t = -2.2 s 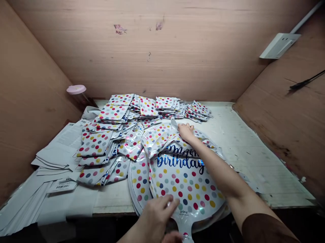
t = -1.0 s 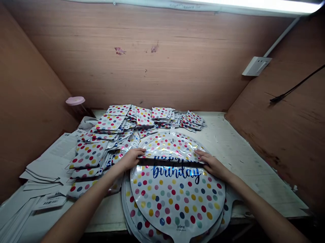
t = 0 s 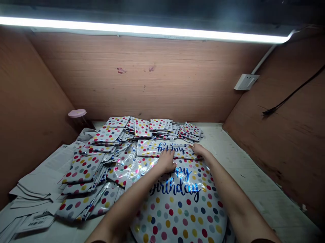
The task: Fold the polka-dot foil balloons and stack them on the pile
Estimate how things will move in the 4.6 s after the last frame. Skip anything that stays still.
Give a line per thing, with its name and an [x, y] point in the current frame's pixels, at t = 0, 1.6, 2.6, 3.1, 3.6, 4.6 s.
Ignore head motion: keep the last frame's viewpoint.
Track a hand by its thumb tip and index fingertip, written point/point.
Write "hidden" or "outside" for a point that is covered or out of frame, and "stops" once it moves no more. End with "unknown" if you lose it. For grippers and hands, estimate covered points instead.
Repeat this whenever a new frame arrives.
polka-dot foil balloon: [168, 148] [161, 178] [158, 181] [160, 200] [154, 185] [94, 161]
left hand: [173, 162]/[173, 150] [148, 193]/[151, 192] [156, 207]/[155, 187] [146, 206]/[150, 205] [147, 189]/[145, 180] [104, 164]/[99, 155]

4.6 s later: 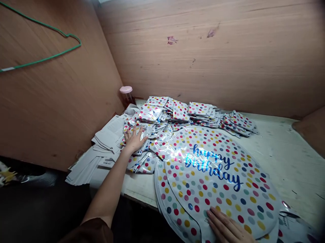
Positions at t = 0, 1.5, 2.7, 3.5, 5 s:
polka-dot foil balloon: [138, 132] [154, 115] [154, 115] hidden [168, 127]
polka-dot foil balloon: [213, 172] [202, 158] [206, 158] [201, 155] [206, 140]
left hand: [146, 136]/[141, 127] [193, 238]/outside [189, 149]/[183, 135] unknown
right hand: [220, 238]/[205, 220] [216, 148]/[218, 153] [242, 175]/[241, 165] [227, 183]/[223, 169] [238, 142]/[241, 141]

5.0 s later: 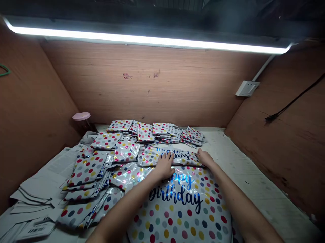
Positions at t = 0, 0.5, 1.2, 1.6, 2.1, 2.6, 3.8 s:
polka-dot foil balloon: [172, 157] [173, 156] [170, 224] [165, 183] [170, 189] [168, 187] [160, 191]
left hand: [172, 167]/[172, 153] [172, 162]/[173, 153] [165, 242]/[179, 241] [156, 200]/[155, 191] [159, 192]/[154, 178] [164, 203]/[160, 182] [152, 193]/[150, 187]
right hand: [195, 154]/[197, 153] [188, 161]/[181, 154] outside/[175, 238] [177, 201]/[179, 211] [160, 177]/[163, 166] [180, 220]/[170, 207] [156, 197]/[153, 180]

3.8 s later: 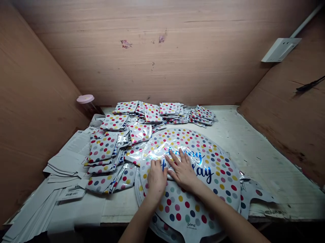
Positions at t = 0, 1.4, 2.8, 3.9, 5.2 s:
polka-dot foil balloon: [172, 165] [126, 105] stops
polka-dot foil balloon: [193, 172] [193, 172] [178, 149] [185, 150] [182, 136]
left hand: [164, 167]/[162, 162] [118, 95]/[113, 93] [181, 212]/[178, 188] [170, 170]/[173, 157] [187, 145]/[187, 134]
right hand: [169, 170]/[165, 156] [196, 191]/[192, 177] [184, 135]/[185, 134] [211, 167]/[204, 158] [209, 135]/[212, 133]

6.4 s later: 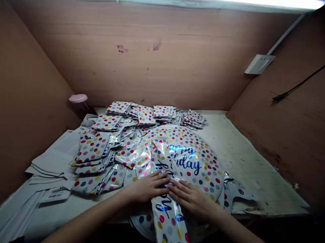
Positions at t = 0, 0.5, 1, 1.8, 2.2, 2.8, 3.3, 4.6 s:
polka-dot foil balloon: [167, 189] [163, 162] [165, 164] [163, 191] [165, 173] [162, 171] [158, 172] [109, 122]
polka-dot foil balloon: [184, 165] [184, 165] [184, 165] [184, 165] [184, 165] [184, 165] [184, 165] [175, 162]
left hand: [159, 197]/[170, 194] [151, 167]/[149, 162] [152, 173]/[155, 167] [150, 194]/[156, 197] [151, 171]/[151, 174] [150, 175]/[148, 178] [149, 176]/[150, 179] [167, 224]/[174, 201]
right hand: [184, 200]/[170, 194] [173, 159]/[172, 162] [155, 161]/[153, 148] [181, 230]/[170, 205] [174, 161]/[175, 159] [152, 177]/[151, 160] [159, 170]/[157, 157] [180, 186]/[185, 188]

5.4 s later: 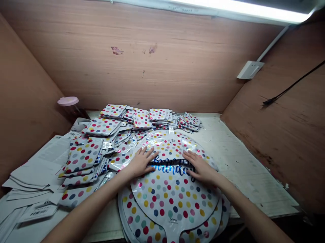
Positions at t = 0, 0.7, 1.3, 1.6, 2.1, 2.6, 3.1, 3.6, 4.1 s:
polka-dot foil balloon: [170, 148] [171, 141] [172, 140] [173, 138] [187, 110] [181, 191] [168, 196] [165, 165] [166, 169]
polka-dot foil balloon: [173, 184] [173, 184] [173, 184] [173, 184] [180, 164] [189, 161] [184, 162] stops
right hand: [187, 165]/[182, 153] [201, 140]/[198, 141] [195, 137]/[197, 135] [179, 145]/[179, 136] [183, 154]/[180, 148] [188, 137]/[188, 134] [187, 214]/[172, 197] [171, 167]/[171, 162] [167, 177]/[165, 163]

